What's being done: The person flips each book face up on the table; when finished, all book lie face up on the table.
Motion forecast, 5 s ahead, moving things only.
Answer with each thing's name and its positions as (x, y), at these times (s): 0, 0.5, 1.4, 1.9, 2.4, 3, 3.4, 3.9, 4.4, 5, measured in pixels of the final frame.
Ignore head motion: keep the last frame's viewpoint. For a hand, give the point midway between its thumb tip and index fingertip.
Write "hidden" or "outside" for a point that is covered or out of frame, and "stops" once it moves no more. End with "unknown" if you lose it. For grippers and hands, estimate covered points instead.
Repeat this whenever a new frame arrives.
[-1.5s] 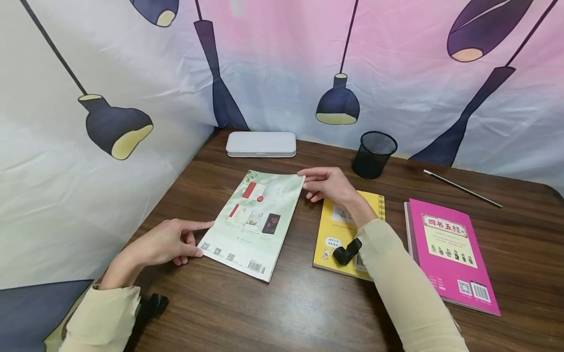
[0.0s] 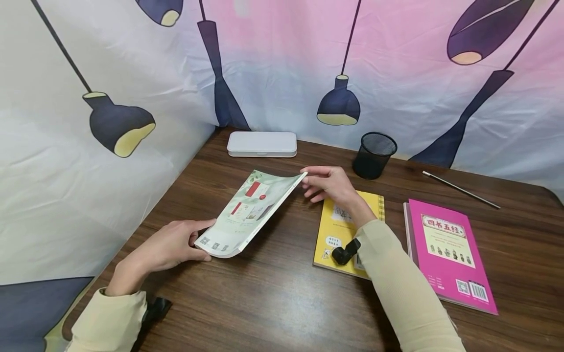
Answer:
white and pale green magazine: (251, 212) (251, 209) (253, 193) (249, 183) (245, 178) (245, 175) (249, 179) (254, 194) (253, 202) (253, 205)
left hand: (207, 240) (204, 240) (195, 228) (185, 205) (178, 196) (179, 194) (184, 197) (193, 211) (193, 222) (193, 226)
right hand: (295, 175) (295, 175) (298, 166) (300, 157) (301, 146) (303, 143) (302, 148) (296, 162) (292, 172) (289, 179)

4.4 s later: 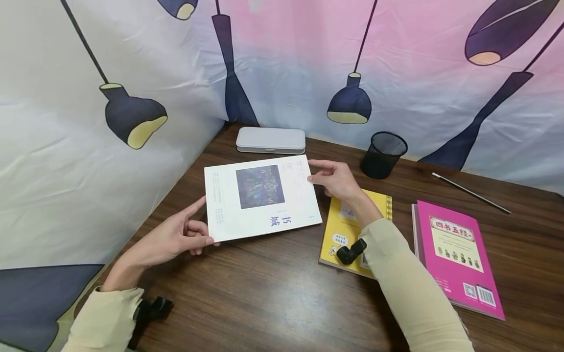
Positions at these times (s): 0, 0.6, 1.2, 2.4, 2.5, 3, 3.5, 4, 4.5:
white and pale green magazine: (262, 198) (261, 200) (260, 204) (260, 207) stops
left hand: (203, 216) (202, 219) (203, 224) (203, 229) (203, 230) (203, 230) (201, 231) (198, 224) (201, 205)
right hand: (301, 170) (298, 176) (296, 181) (293, 184) (293, 184) (293, 185) (293, 187) (298, 177) (311, 194)

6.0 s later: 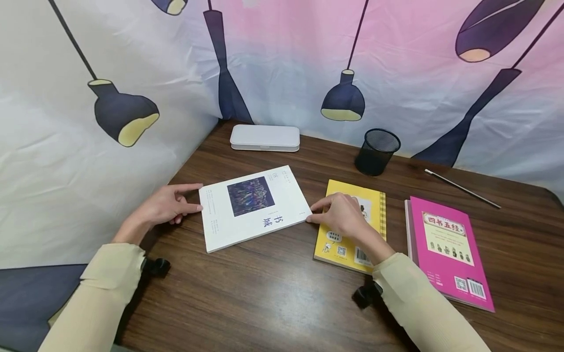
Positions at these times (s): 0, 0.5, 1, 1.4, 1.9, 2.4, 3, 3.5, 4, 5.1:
left hand: (194, 197) (188, 205) (187, 217) (186, 226) (193, 224) (194, 229) stops
right hand: (301, 216) (302, 212) (302, 204) (303, 199) (304, 198) (301, 191) (294, 189) (291, 188) stops

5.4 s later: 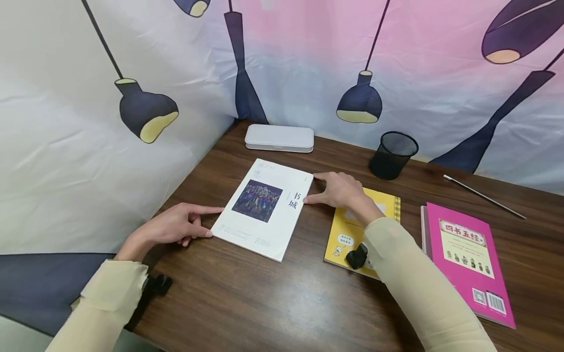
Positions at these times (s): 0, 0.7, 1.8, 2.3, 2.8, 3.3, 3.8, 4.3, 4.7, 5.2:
left hand: (209, 222) (210, 219) (301, 225) (322, 238) stops
right hand: (301, 186) (305, 183) (393, 185) (399, 199) (396, 202) (394, 202) (394, 203) (400, 200) stops

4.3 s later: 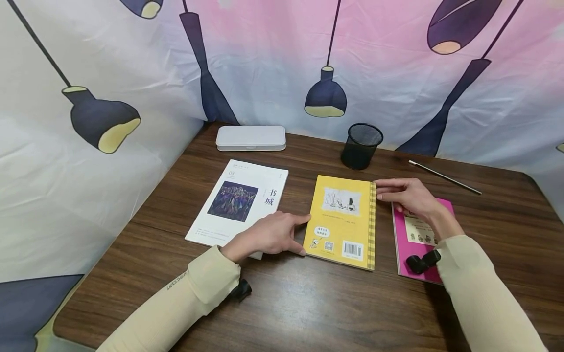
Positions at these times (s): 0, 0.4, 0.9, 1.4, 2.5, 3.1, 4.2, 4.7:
yellow book: (340, 221) (341, 221) (342, 222) (343, 222) (342, 219) (340, 218) (340, 209) (340, 204)
left hand: (302, 235) (301, 235) (302, 235) (301, 236) (305, 238) (304, 241) (297, 233) (294, 225)

